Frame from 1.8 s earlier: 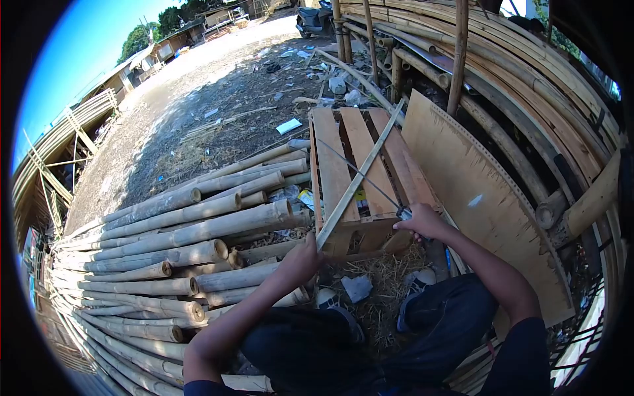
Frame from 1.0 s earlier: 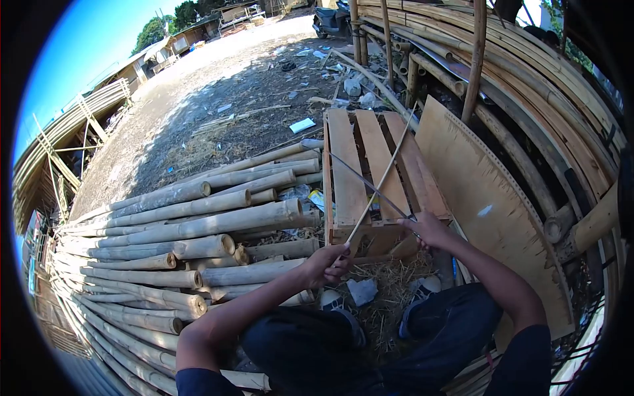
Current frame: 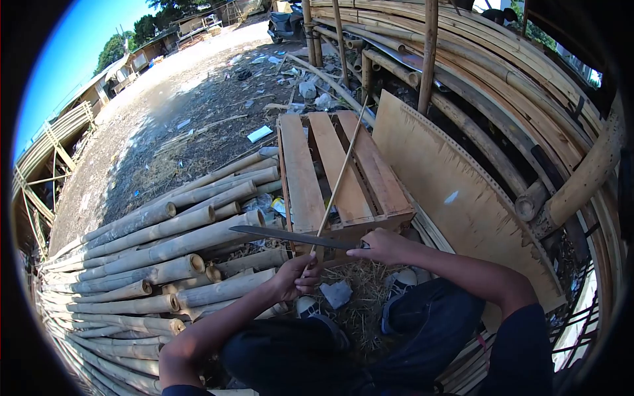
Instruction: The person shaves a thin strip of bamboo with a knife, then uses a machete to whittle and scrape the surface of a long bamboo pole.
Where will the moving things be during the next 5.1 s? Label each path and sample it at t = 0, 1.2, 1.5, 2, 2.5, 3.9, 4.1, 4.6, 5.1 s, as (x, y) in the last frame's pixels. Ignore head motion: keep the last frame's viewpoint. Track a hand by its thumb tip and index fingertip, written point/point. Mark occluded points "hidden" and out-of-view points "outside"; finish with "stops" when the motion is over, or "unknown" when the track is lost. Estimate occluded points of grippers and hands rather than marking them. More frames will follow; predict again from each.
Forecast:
long-bladed machete: (306, 239) (294, 223) (289, 240) (292, 235) (301, 222) (293, 234) (293, 230) (335, 202) (292, 229)
right hand: (349, 250)/(374, 250) (336, 243)/(365, 251) (336, 256)/(366, 259) (342, 251)/(369, 254) (344, 243)/(370, 249) (340, 252)/(368, 256) (338, 248)/(364, 251) (362, 225)/(381, 245) (337, 244)/(364, 247)

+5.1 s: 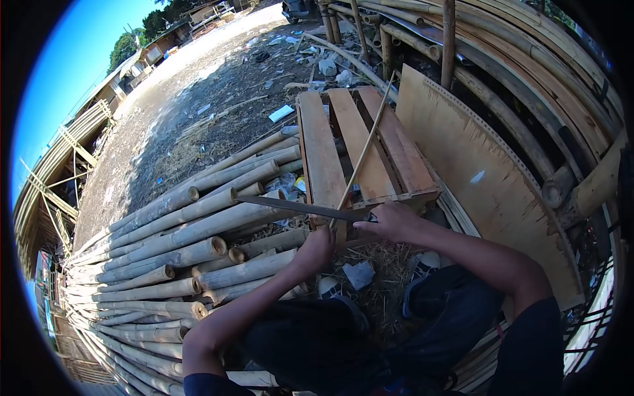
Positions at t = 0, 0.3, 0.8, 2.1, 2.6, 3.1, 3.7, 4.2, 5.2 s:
thin bamboo strip: (366, 148) (365, 149) (363, 150) (360, 149) (346, 152) (350, 154) (353, 152) (365, 156) (361, 156)
long-bladed machete: (311, 209) (308, 208) (338, 186) (310, 208) (325, 216) (360, 166) (357, 173) (374, 161) (368, 160)
left hand: (338, 232)/(331, 238) (331, 227)/(326, 236) (329, 226)/(324, 240) (338, 227)/(335, 235) (319, 227)/(322, 241) (328, 228)/(323, 241) (324, 229)/(319, 243) (329, 243)/(321, 247) (315, 246)/(310, 245)
right hand: (357, 225)/(385, 228) (353, 224)/(382, 223) (377, 212)/(400, 226) (353, 221)/(379, 217) (377, 247)/(395, 236) (396, 217)/(404, 217) (399, 221)/(407, 217) (406, 206)/(417, 209) (399, 205)/(407, 207)

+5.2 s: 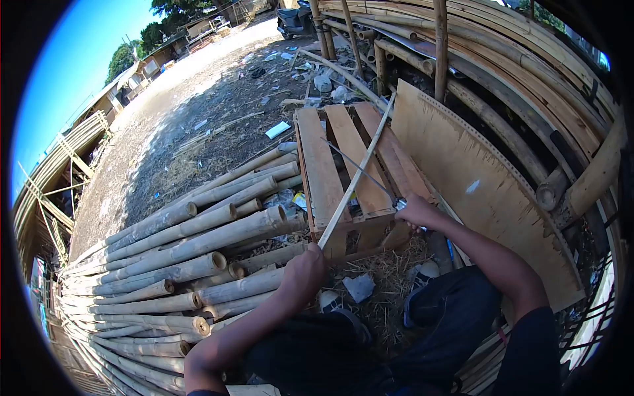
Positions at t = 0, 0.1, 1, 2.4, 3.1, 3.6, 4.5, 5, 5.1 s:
thin bamboo strip: (361, 170) (361, 169) (360, 173) (363, 178) (357, 175) (358, 178) (348, 188) stops
long-bladed machete: (367, 174) (354, 194) (377, 169) (337, 216) (317, 228) (344, 208) (353, 183) (337, 213) (349, 182)
left hand: (317, 259)/(312, 258) (317, 259)/(314, 258) (315, 263)/(309, 264) (317, 271)/(310, 270) (315, 253)/(309, 267) (323, 251)/(316, 270) (327, 252)/(322, 265) (329, 253)/(324, 265) (331, 256)/(326, 268)
right hand: (398, 217)/(406, 219) (398, 235)/(408, 236) (405, 212)/(413, 217) (400, 233)/(404, 230) (380, 252)/(389, 248) (397, 246)/(407, 246) (394, 226)/(401, 224) (390, 245)/(398, 241) (396, 226)/(403, 224)

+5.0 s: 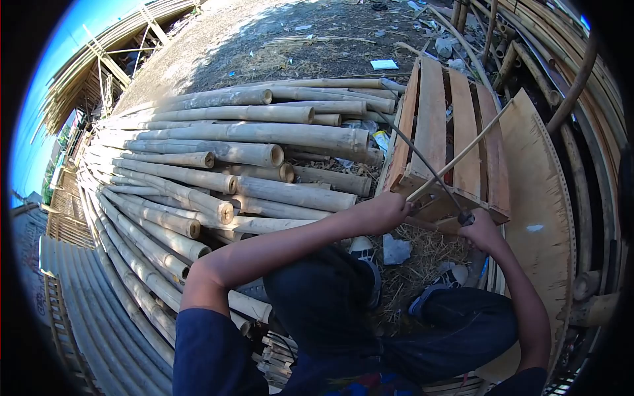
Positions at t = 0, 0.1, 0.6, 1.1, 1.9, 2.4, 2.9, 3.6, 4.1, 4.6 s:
thin bamboo strip: (464, 151) (464, 153) (461, 153) (463, 154) (459, 160) (452, 160) (430, 164) (411, 168) (413, 168) (404, 172)
long-bladed machete: (431, 170) (455, 149) (420, 168) (434, 165) (430, 166) (412, 172) (454, 163) (456, 162) (476, 165) (500, 167)
left hand: (413, 205)/(397, 213) (414, 209)/(399, 218) (408, 203)/(393, 213) (406, 203)/(392, 212) (390, 215)/(369, 221) (351, 214)/(338, 208) (306, 212)/(292, 216) (261, 214)/(258, 205) (261, 217)/(253, 211) (241, 219)/(236, 212)
right hand: (460, 231)/(468, 232) (473, 217)/(479, 219) (455, 234)/(465, 238) (458, 240)/(465, 240) (470, 227)/(479, 229) (458, 231)/(467, 231) (473, 225)/(477, 230) (484, 225)/(488, 229) (494, 225)/(496, 228) (504, 221)/(507, 223)

